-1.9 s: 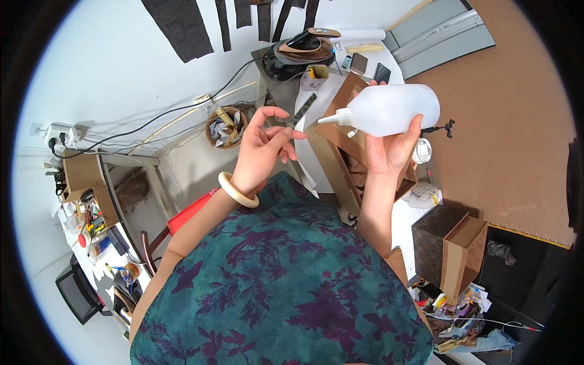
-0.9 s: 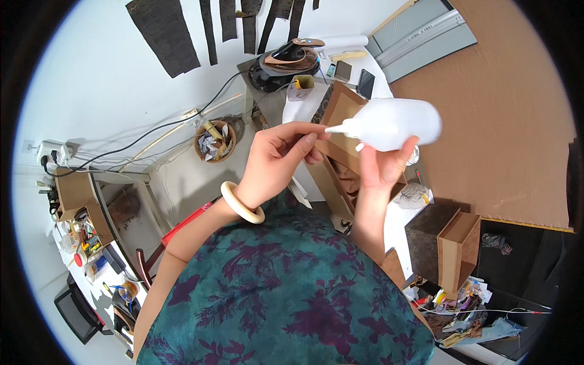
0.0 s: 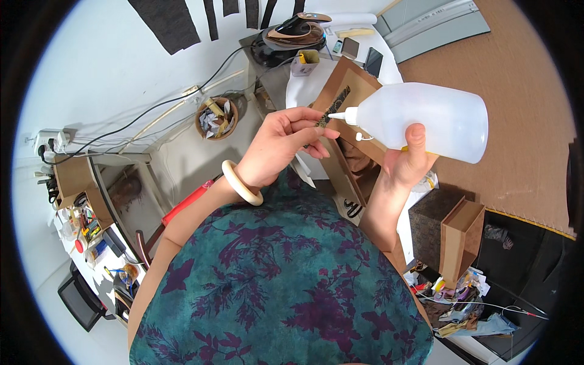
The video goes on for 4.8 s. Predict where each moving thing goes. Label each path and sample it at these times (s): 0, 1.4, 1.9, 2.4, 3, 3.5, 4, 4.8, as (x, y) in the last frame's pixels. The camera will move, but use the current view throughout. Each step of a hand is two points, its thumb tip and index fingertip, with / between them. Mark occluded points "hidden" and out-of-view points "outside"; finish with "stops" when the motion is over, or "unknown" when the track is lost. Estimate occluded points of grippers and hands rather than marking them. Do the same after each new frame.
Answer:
translucent plastic glue bottle with yellow label: (420, 120) (288, 130) (254, 150) (255, 137) (249, 150) (267, 136) (276, 134) (280, 130)
narrow dark patterned fabric strip: (333, 108) hidden (220, 58) (207, 51) (185, 64) (169, 75) (164, 82) (174, 72)
left hand: (319, 128)/(325, 118) (255, 70)/(275, 54) (214, 99)/(229, 74) (205, 99)/(218, 65) (202, 101)/(218, 63) (204, 105)/(192, 76) (198, 117)/(186, 109) (182, 112)/(178, 112)
right hand: (411, 125)/(432, 100) (338, 161)/(292, 130) (291, 181)/(250, 137) (257, 175)/(277, 113) (259, 191)/(269, 120) (268, 160)/(304, 112) (276, 147)/(320, 114) (282, 141)/(319, 117)

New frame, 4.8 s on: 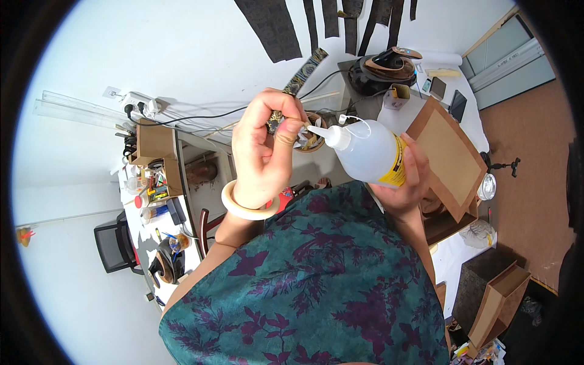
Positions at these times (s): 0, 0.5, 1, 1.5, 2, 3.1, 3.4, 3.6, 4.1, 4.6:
translucent plastic glue bottle with yellow label: (370, 153) (386, 156) (397, 164) (399, 162) (413, 159) (421, 150) (433, 143) (434, 145) (467, 159) (457, 162)
narrow dark patterned fabric strip: (297, 82) (279, 70) (268, 86) (274, 77) (280, 82) (345, 107) (370, 116) (378, 122) (389, 138) (390, 145)
left hand: (298, 116)/(296, 115) (276, 86)/(282, 88) (280, 91)/(273, 95) (275, 91)/(279, 85) (277, 94)/(285, 75) (340, 109)/(345, 101) (360, 127)/(368, 117) (367, 136)/(376, 125) (380, 149)/(390, 135) (383, 158)/(393, 140)
right hand: (370, 164)/(405, 148) (374, 175)/(416, 151) (386, 184)/(424, 160) (384, 183)/(425, 161) (406, 188)/(426, 157) (436, 173)/(477, 135) (437, 165)/(492, 129) (431, 174)/(505, 130) (453, 176)/(482, 121) (443, 171)/(474, 134)

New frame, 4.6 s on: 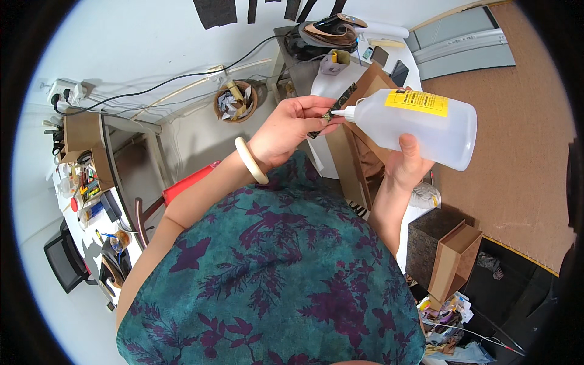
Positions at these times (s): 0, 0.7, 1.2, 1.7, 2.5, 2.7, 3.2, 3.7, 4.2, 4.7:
translucent plastic glue bottle with yellow label: (413, 125) (416, 131) (425, 106) (428, 45) (419, 46) (421, 47) (370, 62) (337, 75) (325, 127) (406, 188)
narrow dark patterned fabric strip: (335, 107) (334, 109) (331, 107) (330, 80) (327, 84) (331, 83) (343, 53) (339, 54) (346, 73) (422, 164)
small black thread snips: hidden hidden hidden hidden hidden hidden hidden hidden (396, 239) (369, 234)
left hand: (327, 121)/(337, 102) (327, 124)/(337, 105) (321, 122)/(335, 104) (322, 100)/(333, 80) (323, 95)/(334, 74) (324, 95)/(335, 74) (353, 88)/(352, 63) (335, 82)/(340, 66) (329, 75)/(334, 84) (418, 168)/(415, 167)
right hand: (400, 133)/(430, 99) (406, 136)/(433, 109) (443, 120)/(437, 89) (486, 61)/(449, 20) (478, 77)/(448, 18) (481, 77)/(454, 23) (397, 68)/(376, 36) (353, 76)/(314, 48) (353, 186)/(348, 181) (360, 231)/(358, 237)

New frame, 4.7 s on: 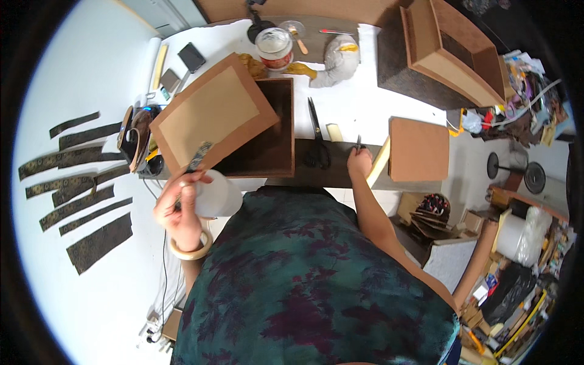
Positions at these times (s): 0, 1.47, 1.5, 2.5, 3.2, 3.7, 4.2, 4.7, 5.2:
translucent plastic glue bottle with yellow label: (217, 194) (230, 137) (230, 137) (184, 187) (162, 213) (154, 226) (140, 220) (140, 215) (138, 213)
narrow dark patterned fabric strip: (194, 162) (202, 119) (203, 119) (165, 144) (143, 180) (146, 197) (150, 200) (154, 195) (156, 194)
gray and red utility knife: (336, 32) (336, 34) (337, 33) (247, 133) (208, 180) (181, 230) (181, 222) (200, 250) (185, 219)
small black thread snips: (359, 144) (362, 121) stops
left hand: (190, 183)/(196, 176) (194, 133)/(204, 134) (195, 133)/(205, 134) (164, 164)/(171, 155) (148, 197)/(149, 188) (153, 214)/(150, 208) (155, 220)/(149, 209) (161, 214)/(153, 211) (163, 212)/(156, 210)
right hand: (353, 149)/(362, 152) (350, 37)/(350, 32) (350, 34)/(350, 29) (251, 141)/(231, 110) (212, 197)/(186, 171) (148, 230)/(142, 205) (141, 231)/(159, 224) (153, 237)/(160, 232) (143, 224)/(164, 218)

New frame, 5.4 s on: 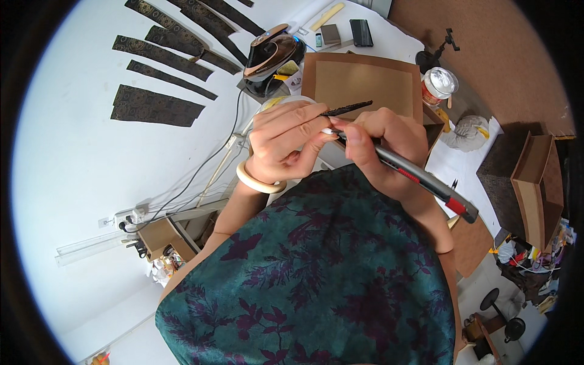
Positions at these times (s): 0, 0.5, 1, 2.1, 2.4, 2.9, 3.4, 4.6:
translucent plastic glue bottle with yellow label: (292, 106) (292, 106) (292, 105) (375, 145) (388, 149) (427, 141) (479, 121) (399, 74)
narrow dark patterned fabric strip: (339, 110) (341, 114) (343, 114) (375, 117) (390, 113) (406, 53) (366, 73) (332, 104)
gray and red utility knife: (408, 172) (412, 173) (410, 177) (448, 189) (452, 173) (467, 172) hidden hidden
left hand: (325, 130)/(327, 121) (332, 134)/(330, 122) (334, 134)/(333, 123) (366, 130)/(362, 125) (380, 124)/(382, 123) (386, 64)/(410, 67) (362, 89)/(370, 72) (328, 111)/(335, 97)
right hand: (345, 130)/(364, 144) (349, 128)/(368, 145) (351, 131)/(369, 147) (439, 188)/(442, 192) (446, 184)/(452, 183) (419, 187)/(433, 151) (479, 142)/(486, 96) (379, 96)/(394, 63)

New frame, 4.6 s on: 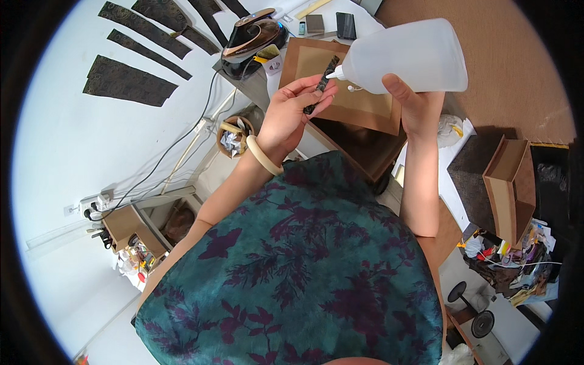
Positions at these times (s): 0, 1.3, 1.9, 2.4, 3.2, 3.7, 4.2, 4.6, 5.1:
translucent plastic glue bottle with yellow label: (403, 58) (398, 46) (401, 52) (405, 53) (412, 52) (429, 43) (437, 50) (429, 59) (439, 58)
narrow dark patterned fabric strip: (322, 84) (329, 91) (329, 93) (331, 93) (334, 90) (343, 86) stops
left hand: (318, 90)/(325, 78) (331, 93)/(336, 83) (331, 92)/(337, 84) (333, 91)/(340, 82) (335, 90)/(343, 81) (337, 92)/(346, 81) stops
right hand: (382, 76)/(398, 48) (374, 61)/(385, 35) (376, 69)/(393, 39) (383, 66)/(399, 42) (386, 62)/(406, 39) (408, 50)/(428, 31) (419, 54)/(440, 36) (402, 64)/(427, 42) (410, 62)/(433, 42)

